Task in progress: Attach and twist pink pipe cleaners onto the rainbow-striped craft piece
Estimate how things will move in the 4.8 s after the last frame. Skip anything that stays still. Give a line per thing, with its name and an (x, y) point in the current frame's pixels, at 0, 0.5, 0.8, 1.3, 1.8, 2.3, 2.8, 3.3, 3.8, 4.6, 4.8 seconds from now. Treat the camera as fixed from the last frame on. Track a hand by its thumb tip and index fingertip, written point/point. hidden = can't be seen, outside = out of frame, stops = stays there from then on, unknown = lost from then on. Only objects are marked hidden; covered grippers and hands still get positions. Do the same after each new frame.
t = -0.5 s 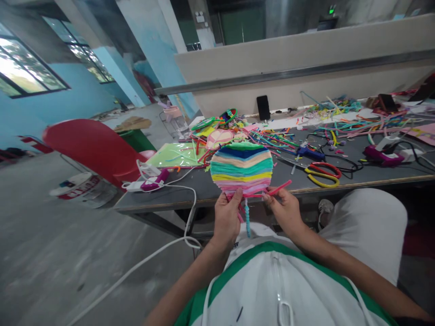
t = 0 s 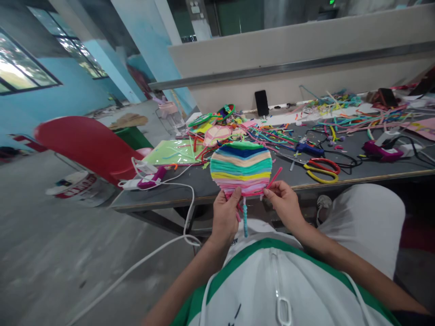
rainbow-striped pipe cleaner fan: (241, 168) (243, 172) (245, 182) (243, 183) (241, 182) (241, 183) (243, 183) (243, 183) (243, 183) (248, 176) (252, 178)
hot pink pipe cleaner: (257, 193) (261, 192) (259, 195) (259, 198) (256, 199) (256, 199) (256, 201) (256, 202) (257, 201) (257, 197) (259, 195)
left hand: (240, 187)/(237, 185) (244, 190)/(240, 188) (248, 196)/(248, 197) (252, 200)/(251, 201) (251, 199)/(251, 201) (250, 200)/(249, 201) (252, 201)/(253, 200) (251, 203)/(252, 200) (251, 203)/(252, 200) (242, 203)/(237, 197) (247, 200)/(251, 193)
right hand: (265, 189)/(269, 191) (268, 188)/(271, 193) (265, 190)/(268, 195) (264, 192)/(268, 197) (259, 196)/(265, 197) (263, 197)/(264, 199) (263, 196)/(265, 199) (258, 202)/(261, 201) (257, 197)/(259, 203) (260, 195)/(263, 202) (262, 194)/(265, 201)

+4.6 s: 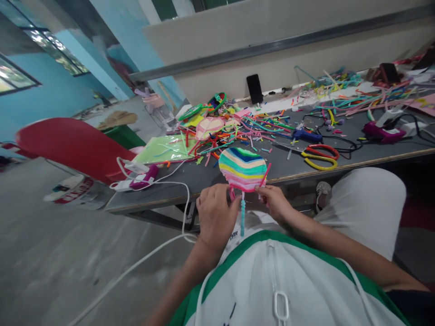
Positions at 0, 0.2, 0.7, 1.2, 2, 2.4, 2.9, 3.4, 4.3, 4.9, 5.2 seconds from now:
rainbow-striped pipe cleaner fan: (243, 169) (247, 171) (248, 170) (246, 175) (260, 222) (259, 223) (260, 223) (259, 223) (262, 194) (246, 184) (253, 185)
hot pink pipe cleaner: (253, 190) (255, 188) (260, 181) (247, 142) (262, 186) (261, 189) (262, 188) (262, 188) (257, 175) (237, 185) (247, 196)
left hand: (238, 197)/(231, 192) (242, 194)/(246, 187) (243, 197)/(256, 187) (229, 155)/(228, 153) (257, 192)/(260, 186) (258, 197)/(260, 192) (257, 196)/(260, 192) (257, 197)/(260, 192) (248, 187)/(251, 170) (256, 209)/(259, 193) (249, 202)/(257, 201)
right hand: (256, 188)/(260, 194) (258, 186)/(262, 194) (259, 183)/(261, 186) (288, 143)/(278, 152) (283, 198)/(276, 189) (280, 198)/(276, 191) (280, 194)/(277, 190) (279, 192)/(280, 192) (284, 176)/(283, 179) (270, 189)/(269, 191) (277, 199)/(268, 201)

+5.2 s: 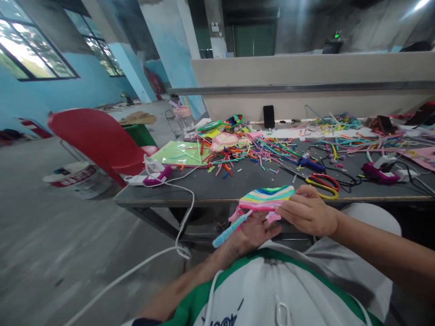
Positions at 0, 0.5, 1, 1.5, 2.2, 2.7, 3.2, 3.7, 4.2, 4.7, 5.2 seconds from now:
rainbow-striped pipe cleaner fan: (265, 198) (266, 194) (259, 184) (256, 179) (258, 180) (256, 181) (256, 184) (255, 191) stops
hot pink pipe cleaner: (258, 207) (262, 213) (264, 214) (262, 207) (261, 209) (261, 209) (262, 210) (261, 207) (264, 211) (267, 209) (261, 212)
left hand: (259, 213)/(266, 214) (244, 197)/(271, 202) (252, 205)/(264, 202) (253, 201)/(264, 195) (259, 201)/(262, 198) unknown
right hand: (286, 214)/(277, 215) (289, 217)/(283, 219) (288, 210)/(285, 212) (282, 204)/(279, 204) (270, 207)/(266, 203) (273, 203)/(267, 196) (272, 203)/(268, 198) (269, 201)/(268, 202) (269, 202)/(269, 204) (271, 205)/(269, 207) (271, 209)/(272, 207)

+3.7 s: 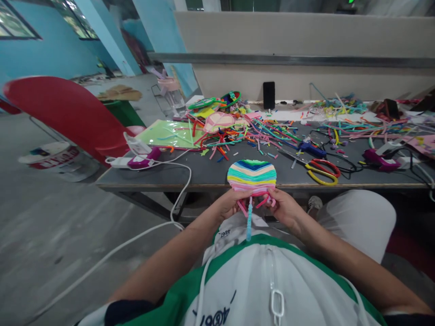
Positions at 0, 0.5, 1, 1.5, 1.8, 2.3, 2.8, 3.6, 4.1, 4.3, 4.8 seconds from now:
left hand: (254, 191)/(258, 193) (255, 202)/(253, 204) (263, 195)/(259, 201) (235, 192)/(232, 190) (259, 202)/(258, 198) (258, 199)/(256, 199) (258, 198)/(257, 199) (257, 199)/(255, 200) stops
right hand: (268, 188)/(266, 189) (268, 189)/(267, 191) (269, 192)/(267, 194) (269, 196)/(270, 194) (268, 198)/(269, 195) (266, 197)/(265, 198) (265, 198)/(264, 200) (266, 198)/(267, 201) (266, 198)/(266, 198) (264, 200)/(265, 192) (265, 197)/(262, 198)

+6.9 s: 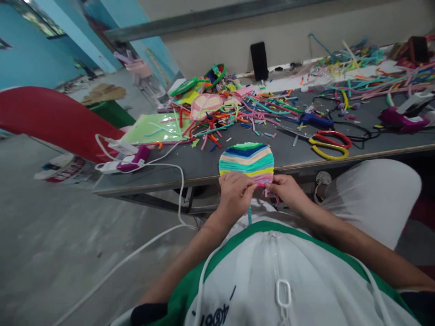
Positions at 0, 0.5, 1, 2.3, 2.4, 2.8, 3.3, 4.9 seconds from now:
rainbow-striped pipe cleaner fan: (247, 164) (246, 166) (246, 167) (240, 167) (239, 167) (240, 167) (239, 166) (261, 169)
left hand: (253, 185)/(252, 187) (248, 195)/(249, 189) (256, 190)/(255, 191) (254, 185)/(258, 185) unknown
right hand: (263, 185)/(263, 188) (261, 186)/(264, 190) (261, 187)/(261, 190) (261, 186)/(264, 182) (262, 184)/(265, 183) (266, 181)/(266, 185) (263, 183)/(265, 186) (271, 194)/(265, 185)

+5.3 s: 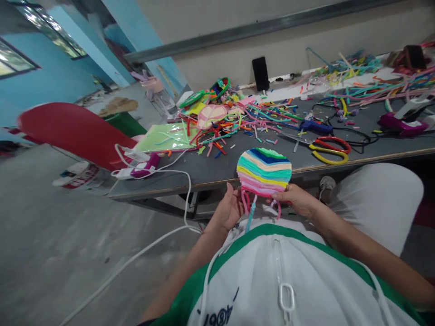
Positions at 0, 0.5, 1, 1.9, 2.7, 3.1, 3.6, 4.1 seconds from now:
rainbow-striped pipe cleaner fan: (264, 172) (258, 173) (267, 194) (263, 198) (260, 199) (261, 195) (261, 198) (258, 201)
hot pink pipe cleaner: (260, 195) (245, 193) (245, 176) (250, 172) (246, 174) (250, 169) (251, 172) (246, 178)
left hand: (232, 183)/(250, 188) (238, 183)/(241, 182) (248, 167)/(256, 147) (239, 187)/(243, 183) (233, 191)/(238, 185) (240, 199)/(242, 183) (244, 203)/(243, 184) (234, 184)/(236, 185)
right hand: (273, 197)/(266, 191) (281, 204)/(281, 211) (269, 167)/(271, 168) (280, 176)/(277, 176) (277, 177)/(273, 180) (281, 173)/(276, 175) (279, 176)/(273, 176) (275, 181)/(270, 179)

